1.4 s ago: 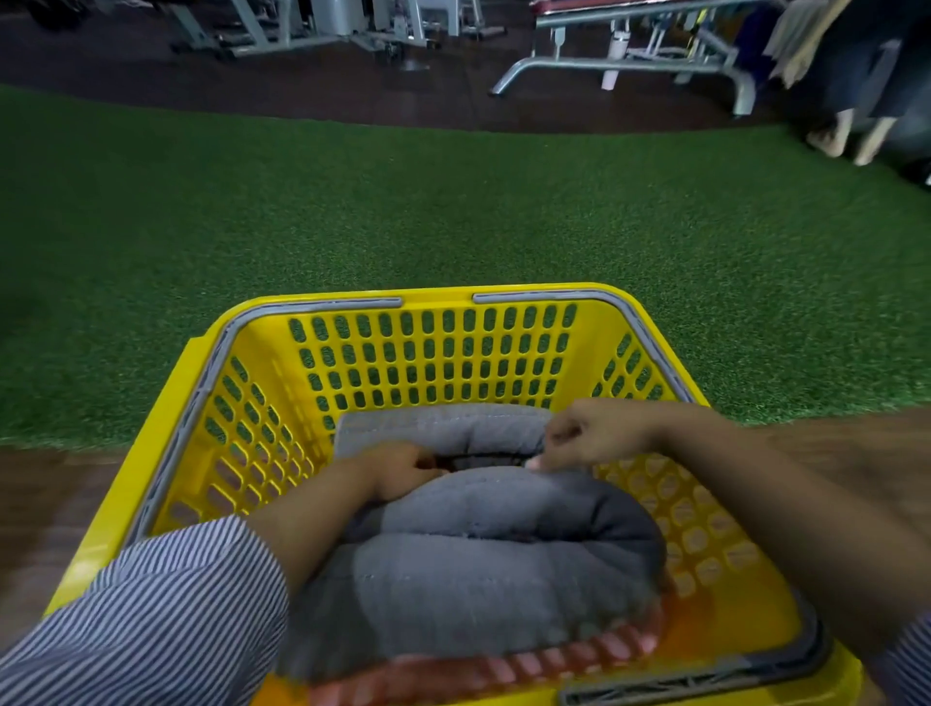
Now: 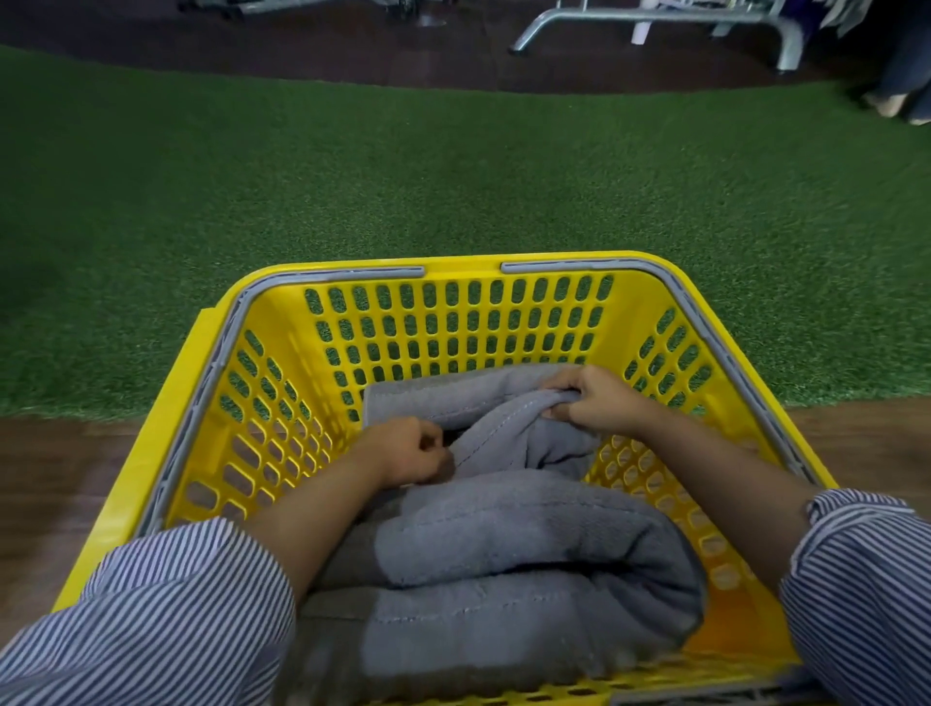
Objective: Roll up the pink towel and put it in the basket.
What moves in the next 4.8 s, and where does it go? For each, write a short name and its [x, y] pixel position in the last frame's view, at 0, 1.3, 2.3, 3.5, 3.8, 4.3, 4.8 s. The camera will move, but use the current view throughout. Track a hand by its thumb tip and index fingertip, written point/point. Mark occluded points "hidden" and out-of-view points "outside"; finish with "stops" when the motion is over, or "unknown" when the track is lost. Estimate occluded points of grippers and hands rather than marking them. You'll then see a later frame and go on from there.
folded gray towel: [487, 582] [487, 582] [459, 617] [507, 393] [513, 393] [508, 381] [504, 391]
folded gray towel: [480, 419] [487, 417] [515, 469] stops
left hand: [459, 460]/[443, 462] [439, 472]/[442, 413] [463, 550]/[443, 516] [424, 454]/[443, 385] [451, 459]/[442, 391] [425, 437]/[420, 338] [438, 437]/[428, 347]
right hand: [540, 410]/[530, 394] [554, 420]/[542, 417] [586, 576]/[535, 447] [571, 434]/[558, 339] [580, 424]/[561, 326] [580, 426]/[563, 328] [552, 412]/[560, 330]

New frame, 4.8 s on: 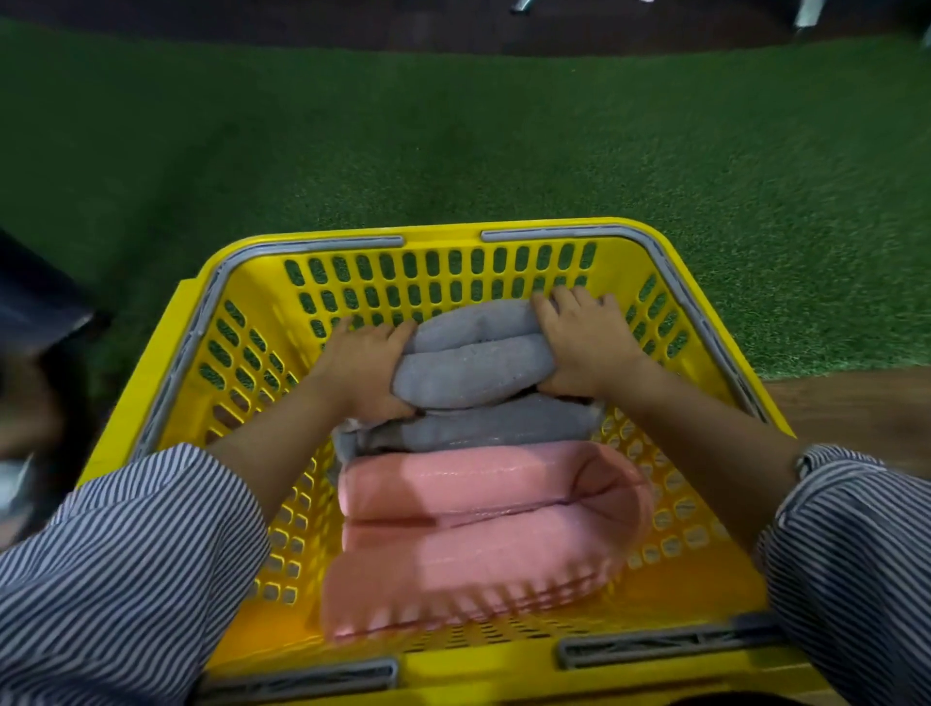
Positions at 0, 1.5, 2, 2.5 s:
left hand: [422, 406]/[412, 317] [396, 419]/[402, 363] [446, 382]/[403, 321] [417, 377]/[402, 335]
right hand: [534, 380]/[543, 298] [548, 405]/[533, 352] [533, 400]/[525, 319] [542, 400]/[546, 322]

